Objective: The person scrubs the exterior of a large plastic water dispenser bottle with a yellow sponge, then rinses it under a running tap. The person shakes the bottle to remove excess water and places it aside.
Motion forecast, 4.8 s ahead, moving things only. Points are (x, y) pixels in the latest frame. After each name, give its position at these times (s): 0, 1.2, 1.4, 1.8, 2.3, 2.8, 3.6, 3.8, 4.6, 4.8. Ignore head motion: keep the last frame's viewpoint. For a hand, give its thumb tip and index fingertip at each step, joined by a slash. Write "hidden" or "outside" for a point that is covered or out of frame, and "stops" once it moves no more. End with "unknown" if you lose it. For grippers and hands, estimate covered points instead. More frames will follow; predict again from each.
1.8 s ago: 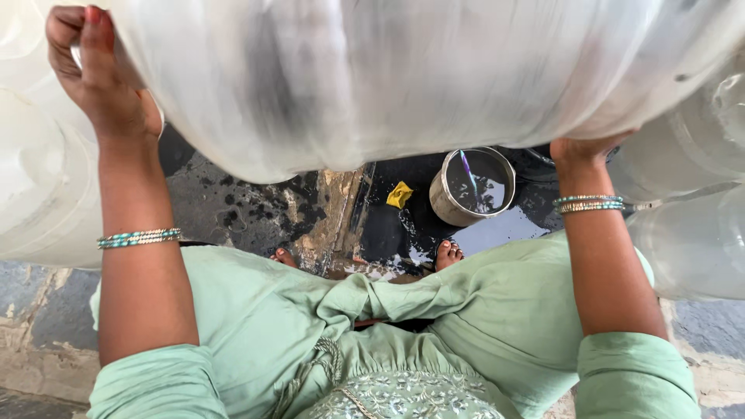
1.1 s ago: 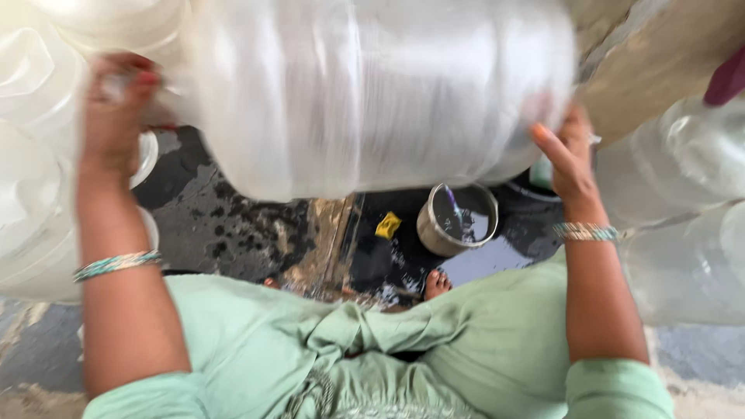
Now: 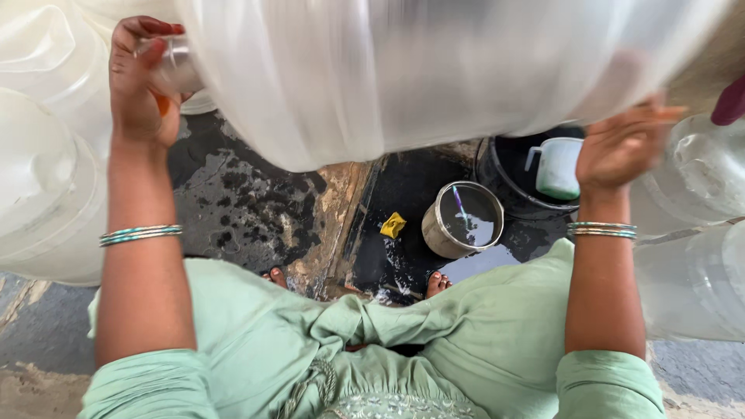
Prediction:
large clear plastic water bottle: (425, 49) (423, 74) (435, 64) (385, 168) (436, 67) (373, 185) (397, 80) (385, 170) (397, 77) (385, 132)
left hand: (162, 41)/(161, 45) (124, 39)/(164, 21) (141, 34)/(178, 37) (241, 110)/(230, 131) (168, 31)/(154, 44) (233, 120)/(215, 140) (180, 76)/(191, 79) (232, 124)/(224, 155) (152, 46)/(159, 52) (207, 87)/(213, 113)
right hand: (625, 116)/(645, 67) (624, 130)/(605, 91) (613, 130)/(590, 100) (507, 142)/(504, 165) (608, 126)/(584, 94) (488, 151)/(485, 156) (588, 125)/(563, 107) (507, 137)/(496, 150) (589, 123)/(569, 96) (541, 123)/(515, 133)

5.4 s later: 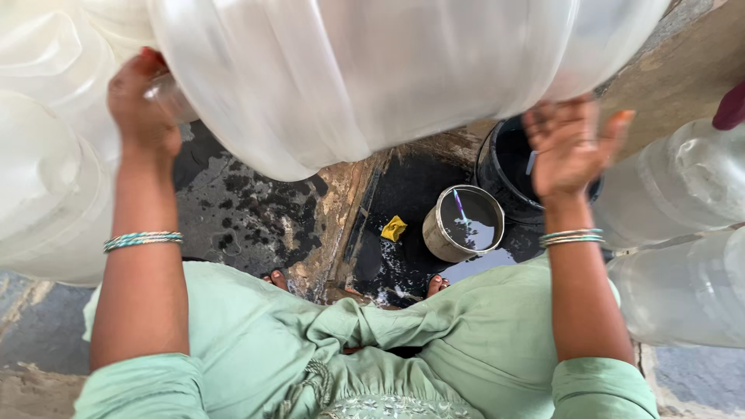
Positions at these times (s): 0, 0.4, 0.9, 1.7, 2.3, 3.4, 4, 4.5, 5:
large clear plastic water bottle: (396, 52) (394, 82) (386, 72) (384, 168) (410, 78) (398, 108) (379, 148) (422, 82) (385, 172)
left hand: (153, 51)/(166, 64) (171, 54)/(208, 76) (143, 60)/(152, 49) (229, 116)/(225, 153) (114, 49)/(122, 56) (115, 60)/(132, 68) (203, 97)/(204, 106) (114, 61)/(157, 49) (228, 107)/(226, 129)
right hand: (637, 120)/(572, 95) (579, 108)/(535, 101) (552, 122)/(550, 104) (506, 133)/(504, 146) (583, 122)/(562, 96) (580, 116)/(553, 96) (512, 133)/(508, 142) (601, 130)/(576, 102) (501, 144)/(497, 161)

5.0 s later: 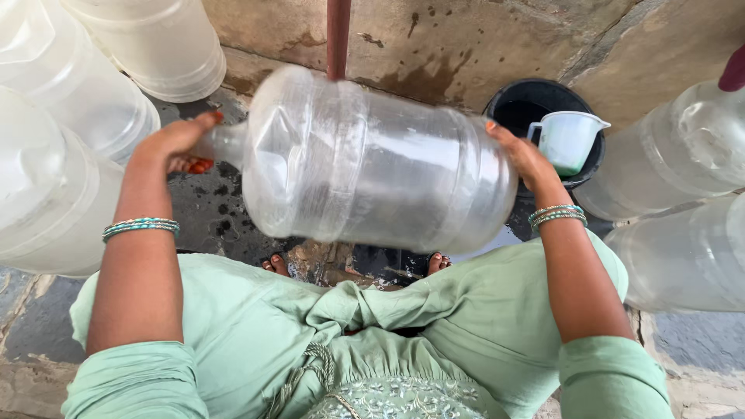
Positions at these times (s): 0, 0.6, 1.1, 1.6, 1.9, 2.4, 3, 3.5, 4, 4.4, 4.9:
large clear plastic water bottle: (375, 163) (386, 80) (380, 158) (405, 82) (386, 108) (410, 44) (370, 142) (406, 53) (381, 140) (389, 77) (411, 79)
left hand: (206, 102)/(208, 125) (51, 44)/(94, 31) (220, 123)/(215, 146) (94, 46)/(117, 28) (200, 86)/(206, 105) (79, 35)/(117, 43) (184, 88)/(215, 129) (99, 38)/(96, 39) (209, 89)/(217, 133) (176, 79)/(172, 72) (170, 72)/(186, 81)
right hand: (494, 129)/(490, 146) (578, 118)/(543, 92) (509, 122)/(513, 139) (601, 116)/(585, 78) (575, 102)/(536, 92) (616, 111)/(617, 64) (513, 116)/(497, 119) (638, 115)/(616, 69) (532, 115)/(516, 129) (546, 120)/(570, 88) (611, 119)/(599, 90)

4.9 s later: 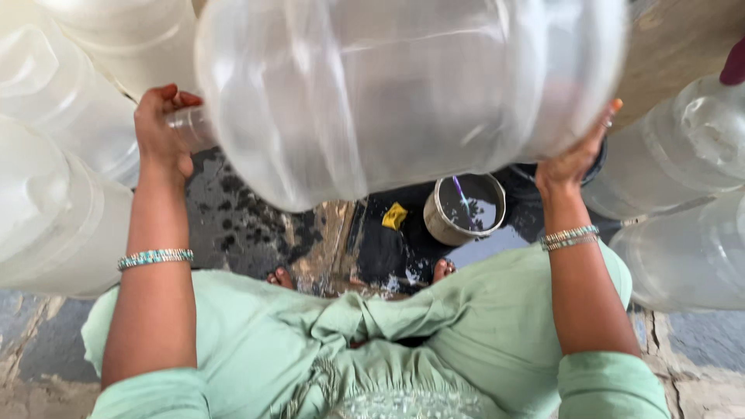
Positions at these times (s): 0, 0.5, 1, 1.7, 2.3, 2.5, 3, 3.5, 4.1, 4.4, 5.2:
large clear plastic water bottle: (402, 84) (382, 127) (405, 81) (402, 34) (376, 147) (373, 178) (421, 71) (391, 176) (415, 83) (390, 166) (395, 107)
left hand: (167, 89)/(183, 96) (200, 102)/(192, 98) (177, 91)/(184, 97) (134, 88)/(107, 60) (186, 105)/(206, 138) (211, 132)/(208, 146) (138, 84)/(131, 98) (230, 144)/(228, 159) (159, 92)/(150, 94) (221, 128)/(217, 144) (183, 91)/(203, 113)
right hand: (603, 114)/(591, 86) (525, 115)/(528, 113) (609, 118)/(567, 92) (611, 111)/(581, 82) (543, 111)/(506, 119) (497, 137)/(496, 153) (599, 124)/(570, 93) (505, 132)/(513, 147) (593, 120)/(571, 92) (518, 124)/(506, 142) (595, 122)/(565, 100)

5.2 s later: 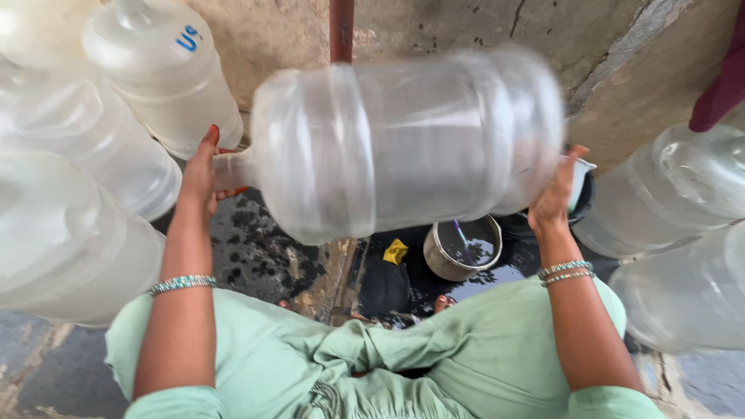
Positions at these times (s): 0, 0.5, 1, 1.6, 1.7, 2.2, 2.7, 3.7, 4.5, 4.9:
large clear plastic water bottle: (398, 145) (404, 107) (382, 148) (403, 106) (410, 117) (377, 197) (385, 109) (394, 105) (374, 212) (382, 116)
left hand: (213, 134)/(228, 152) (189, 140)/(179, 126) (190, 145)/(211, 164) (167, 132)/(170, 132) (160, 128)/(166, 140) (217, 142)/(219, 174) (135, 132)/(143, 118) (151, 128)/(163, 116) (228, 167)/(217, 198) (154, 139)/(155, 123)
right hand: (579, 157)/(553, 138) (572, 146)/(561, 135) (560, 145)/(524, 134) (586, 175)/(596, 121) (595, 170)/(595, 125) (502, 161)/(491, 165) (591, 168)/(566, 128) (596, 164)/(578, 125) (489, 175)/(484, 190) (596, 155)/(555, 125)

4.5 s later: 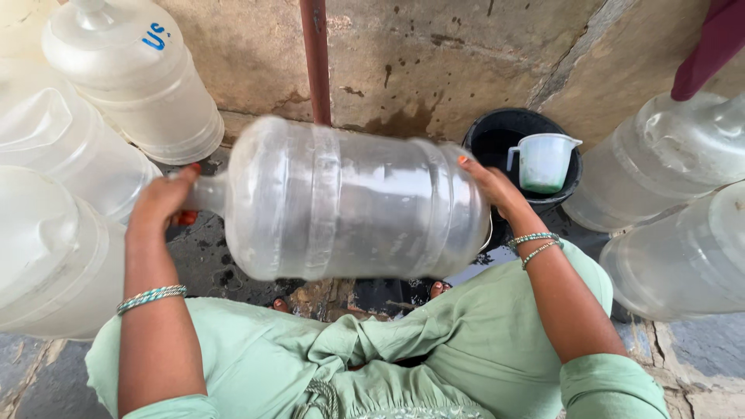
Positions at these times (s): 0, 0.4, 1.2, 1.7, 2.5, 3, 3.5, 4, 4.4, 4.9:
large clear plastic water bottle: (352, 205) (349, 106) (341, 160) (361, 119) (368, 82) (357, 173) (355, 73) (352, 143) (354, 168) (393, 104)
left hand: (195, 168)/(186, 201) (106, 143)/(106, 126) (153, 134)/(165, 147) (139, 132)/(144, 138) (131, 141)/(135, 124) (189, 150)/(210, 182) (116, 146)/(105, 108) (164, 142)/(191, 166) (167, 149)/(182, 157) (152, 138)/(160, 144)
right hand: (466, 160)/(462, 175) (568, 135)/(527, 106) (477, 143)/(473, 139) (555, 140)/(520, 113) (584, 133)/(549, 96) (485, 138)/(472, 146) (558, 129)/(535, 99) (525, 129)/(504, 115) (485, 140)/(476, 137) (558, 125)/(534, 101)

